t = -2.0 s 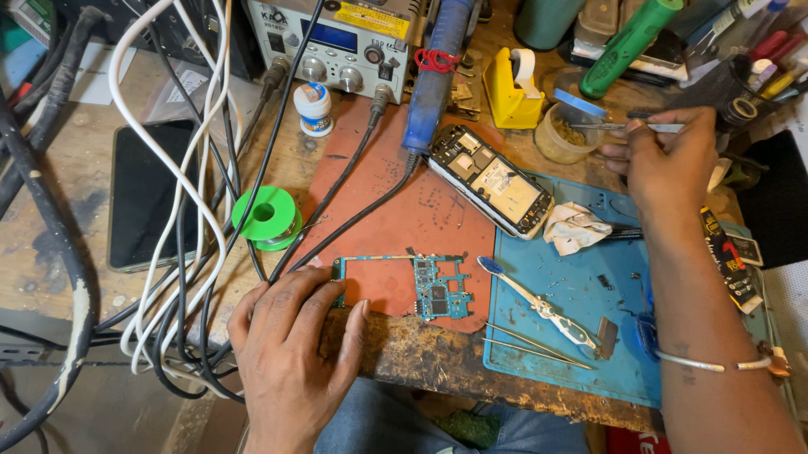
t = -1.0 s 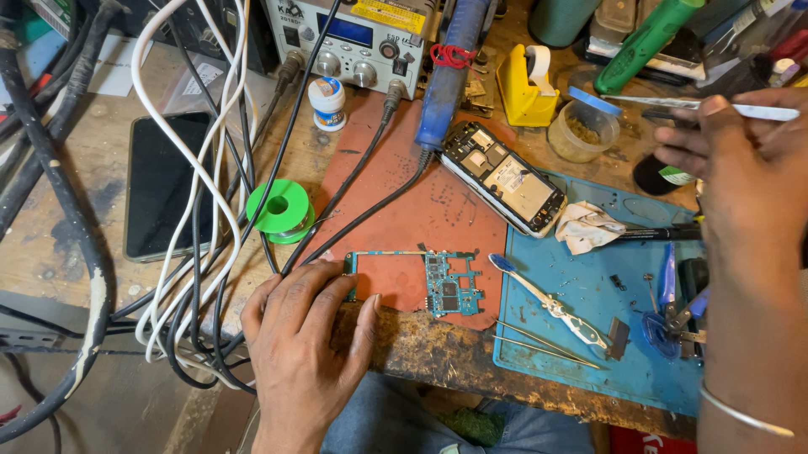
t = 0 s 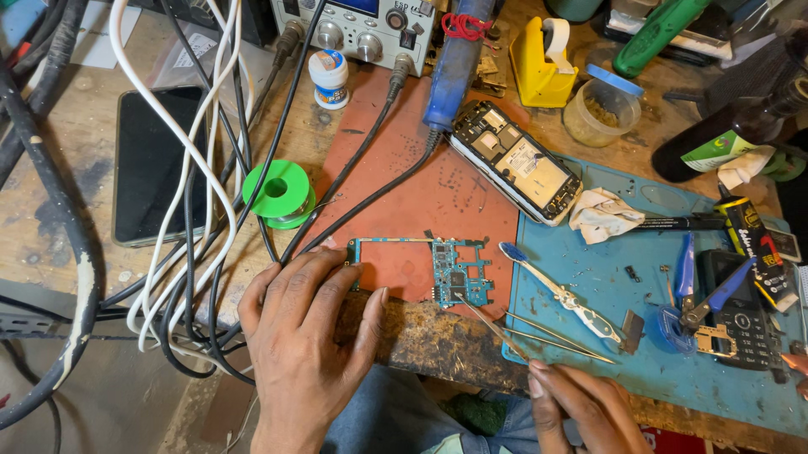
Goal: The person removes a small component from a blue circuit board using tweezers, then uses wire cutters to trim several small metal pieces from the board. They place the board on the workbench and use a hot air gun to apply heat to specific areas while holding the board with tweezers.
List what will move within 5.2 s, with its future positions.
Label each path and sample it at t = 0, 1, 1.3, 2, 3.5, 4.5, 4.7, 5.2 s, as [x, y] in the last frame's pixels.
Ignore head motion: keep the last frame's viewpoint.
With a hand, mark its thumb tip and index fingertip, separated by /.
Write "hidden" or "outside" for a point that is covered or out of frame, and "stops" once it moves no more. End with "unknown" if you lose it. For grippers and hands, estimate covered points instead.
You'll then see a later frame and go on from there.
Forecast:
thin metal scalpel: [511, 343] [508, 346] [514, 351] [588, 342] [649, 115] [644, 114] [662, 114] [513, 334]
right hand: [535, 392]/[539, 368] [531, 393]/[528, 370] [535, 392]/[539, 378] [592, 368]/[604, 348] [642, 123]/[652, 112] [638, 125]/[647, 113] [651, 115]/[669, 94] [528, 366]/[536, 338]

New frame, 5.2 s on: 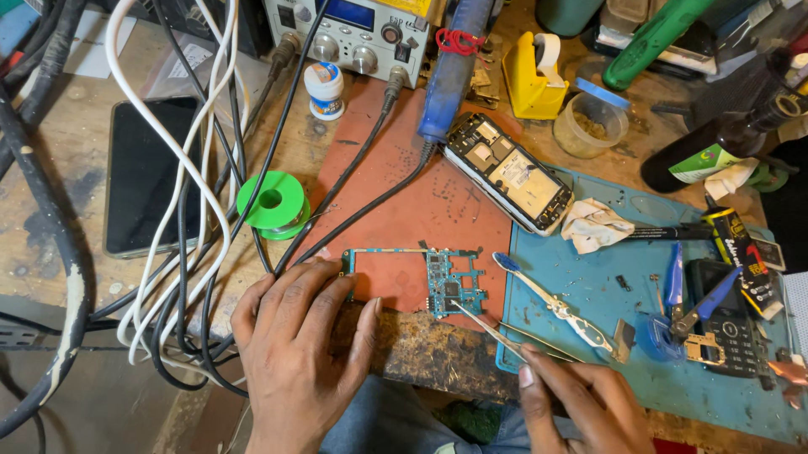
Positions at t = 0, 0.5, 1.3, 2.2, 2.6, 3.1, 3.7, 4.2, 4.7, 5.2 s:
thin metal scalpel: [508, 343] [512, 346] [502, 353] [651, 153] stops
black hot air gun: hidden hidden hidden outside outside outside hidden hidden hidden [156, 223]
left hand: [372, 307]/[349, 278] [373, 306]/[349, 276] [370, 307]/[349, 278] [375, 303]/[352, 273] [211, 247]/[177, 224] outside outside unknown
right hand: [522, 376]/[531, 347] [529, 374]/[534, 345] [521, 384]/[526, 359] [633, 150]/[683, 82] [552, 351]/[644, 311] [554, 345]/[634, 316] [568, 351]/[632, 331] [568, 360]/[604, 347] [569, 370]/[597, 359] [441, 412]/[455, 418]

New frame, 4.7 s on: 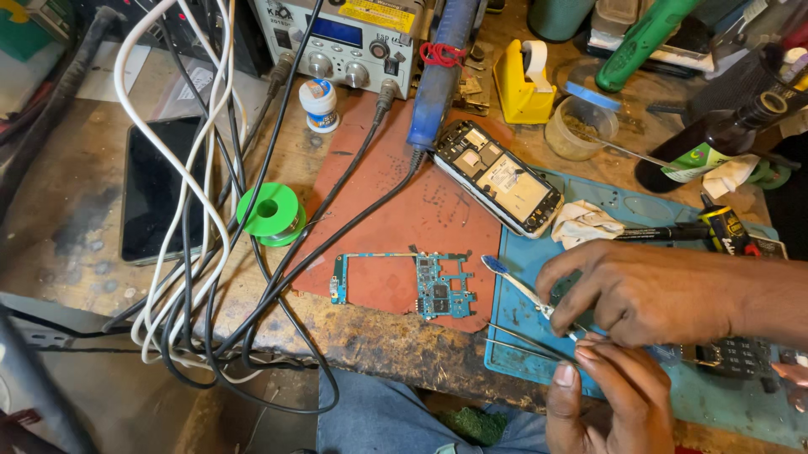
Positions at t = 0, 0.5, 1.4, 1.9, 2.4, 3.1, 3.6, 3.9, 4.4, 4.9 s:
black hot air gun: hidden [166, 231] [459, 156] [482, 127] [436, 138] [556, 154] [599, 135] [566, 143] [505, 154] [524, 153]
right hand: [565, 370]/[593, 358] [435, 409]/[446, 414] [427, 237]/[477, 174] [576, 302]/[615, 258] [570, 368]/[590, 354] [531, 344]/[546, 340] [524, 342]/[541, 338] [527, 342]/[543, 337] [559, 343]/[587, 324] [698, 346]/[723, 321]

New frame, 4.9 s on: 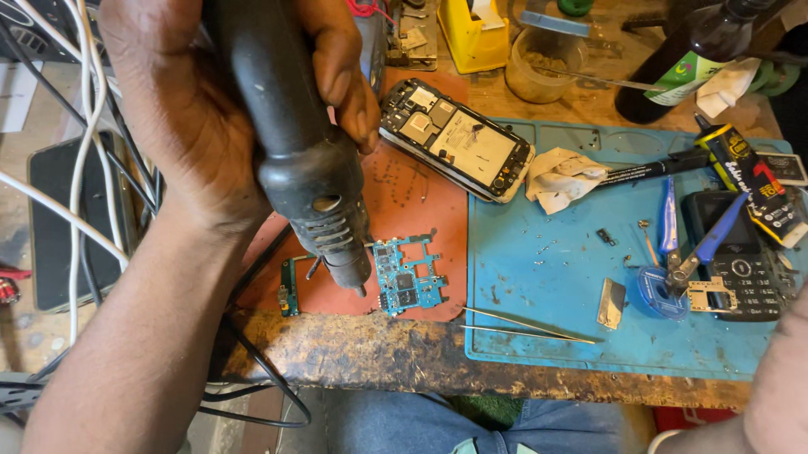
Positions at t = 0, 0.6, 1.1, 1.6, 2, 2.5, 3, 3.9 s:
black hot air gun: [288, 113] [294, 127] [262, 118] [156, 124] [243, 143] hidden hidden [278, 150]
metal tweezers: [528, 328] [528, 328] [528, 328] [528, 328] [528, 328] [528, 328] [528, 328] [512, 320]
left hand: [141, 36]/[299, 79] [139, 36]/[269, 83] [93, 104]/[235, 117] [84, 111]/[171, 88] [146, 141]/[225, 119] unknown
right hand: [707, 301]/[735, 266] [746, 324]/[752, 281] [778, 332]/[773, 285] outside/[805, 291] outside/[780, 291] unknown

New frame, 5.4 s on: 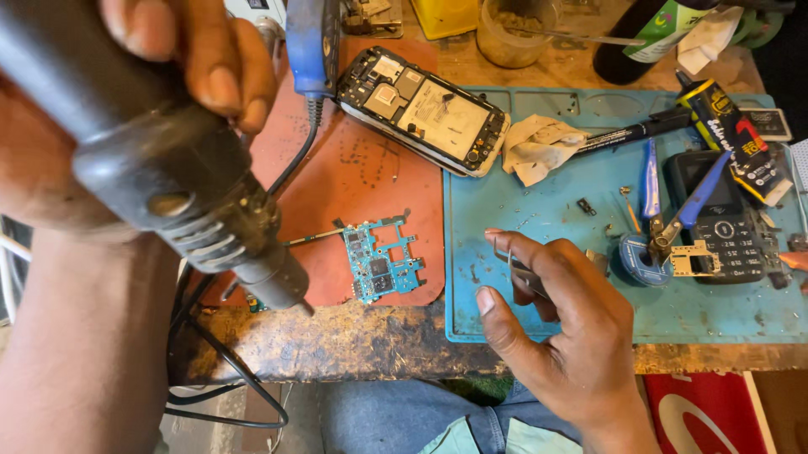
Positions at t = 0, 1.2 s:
black hot air gun: [107, 107] [240, 152]
metal tweezers: [524, 275] [511, 293]
left hand: outside/[168, 69] [28, 95]/[212, 64]
right hand: [480, 292]/[499, 237] [501, 313]/[498, 258]

